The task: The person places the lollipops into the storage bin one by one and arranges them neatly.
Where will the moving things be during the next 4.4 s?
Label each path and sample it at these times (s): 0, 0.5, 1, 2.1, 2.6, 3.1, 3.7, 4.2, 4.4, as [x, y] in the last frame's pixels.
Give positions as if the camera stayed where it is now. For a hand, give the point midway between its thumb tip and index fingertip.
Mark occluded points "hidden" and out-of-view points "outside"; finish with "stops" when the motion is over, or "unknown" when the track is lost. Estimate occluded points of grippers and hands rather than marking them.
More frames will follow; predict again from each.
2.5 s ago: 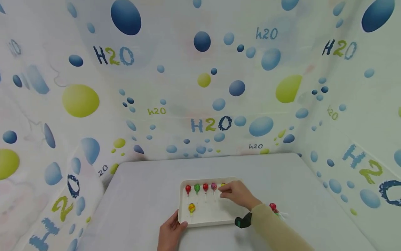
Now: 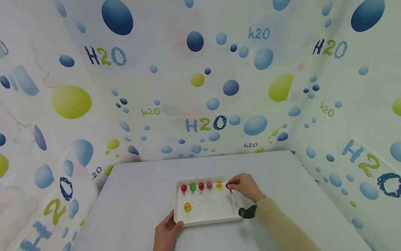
red lollipop: [228, 186] [200, 199] [198, 205] stops
right hand: [223, 186] [195, 199] [191, 206] [191, 206] [191, 206] [202, 197] [257, 189] [258, 206] [258, 207]

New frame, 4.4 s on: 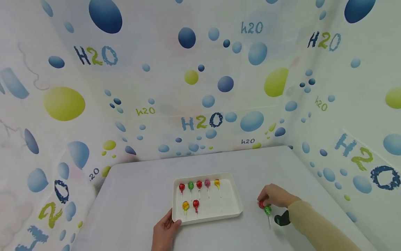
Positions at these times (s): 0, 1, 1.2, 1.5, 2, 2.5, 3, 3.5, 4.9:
red lollipop: [261, 204] [245, 173] [230, 174] [210, 191] [205, 202] stops
right hand: [256, 204] [241, 174] [226, 175] [206, 191] [200, 202] [198, 202] [199, 201] [209, 194] [260, 205]

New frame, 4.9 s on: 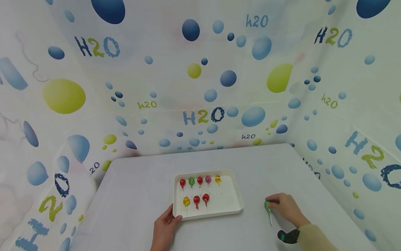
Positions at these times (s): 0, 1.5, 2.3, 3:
green lollipop: [267, 205] [215, 198] stops
right hand: [261, 202] [209, 197] stops

